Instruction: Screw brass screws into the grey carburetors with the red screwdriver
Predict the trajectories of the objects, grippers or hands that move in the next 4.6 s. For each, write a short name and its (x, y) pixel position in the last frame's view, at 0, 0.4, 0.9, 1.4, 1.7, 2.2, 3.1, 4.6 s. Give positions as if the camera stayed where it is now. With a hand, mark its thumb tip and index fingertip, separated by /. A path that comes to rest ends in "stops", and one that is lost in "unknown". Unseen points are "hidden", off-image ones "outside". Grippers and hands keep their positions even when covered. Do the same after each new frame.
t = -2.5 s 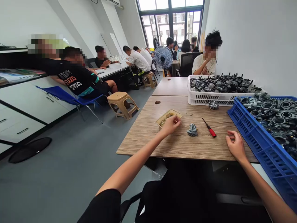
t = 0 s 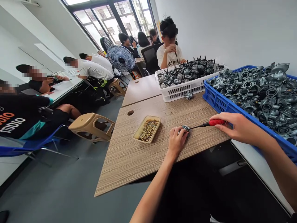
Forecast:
grey carburetor: (185, 130) (185, 130) (185, 130) (181, 129) (179, 127) (178, 127) (174, 128) (172, 128)
red-handled screwdriver: (208, 124) (203, 128) (198, 133) (196, 131) (196, 128) (196, 126) (197, 127) (194, 129)
left hand: (187, 132)/(186, 132) (186, 132)/(186, 132) (185, 131)/(185, 127) (184, 129)/(179, 120) (182, 128)/(177, 121) (180, 129)/(176, 123) (175, 130)/(173, 122) (174, 129)/(170, 123)
right hand: (215, 125)/(209, 122) (211, 129)/(205, 127) (206, 135)/(200, 135) (201, 133)/(200, 128) (200, 129)/(204, 128) (201, 126)/(205, 125) (199, 128)/(202, 126) (198, 131)/(197, 131)

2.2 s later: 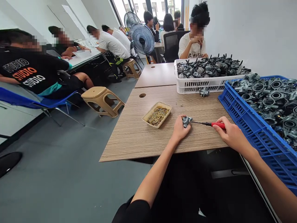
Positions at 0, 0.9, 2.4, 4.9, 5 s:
grey carburetor: (187, 121) (183, 121) stops
red-handled screwdriver: (210, 124) (207, 126) (204, 127) (220, 119) (219, 118)
right hand: (214, 126)/(217, 126) (210, 127)/(212, 126) (207, 130)/(206, 130) (230, 129)/(226, 123) (221, 121)/(220, 115)

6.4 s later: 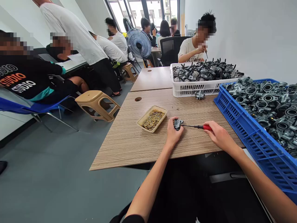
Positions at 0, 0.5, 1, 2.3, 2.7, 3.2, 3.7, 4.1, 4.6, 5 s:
right hand: (205, 129)/(203, 127) (205, 130)/(203, 128) (205, 129)/(204, 128) (205, 129)/(205, 131) (205, 129)/(207, 133) (204, 131)/(206, 133) (203, 133)/(204, 132) (203, 131)/(205, 133) (203, 133)/(205, 130) (203, 134)/(205, 134)

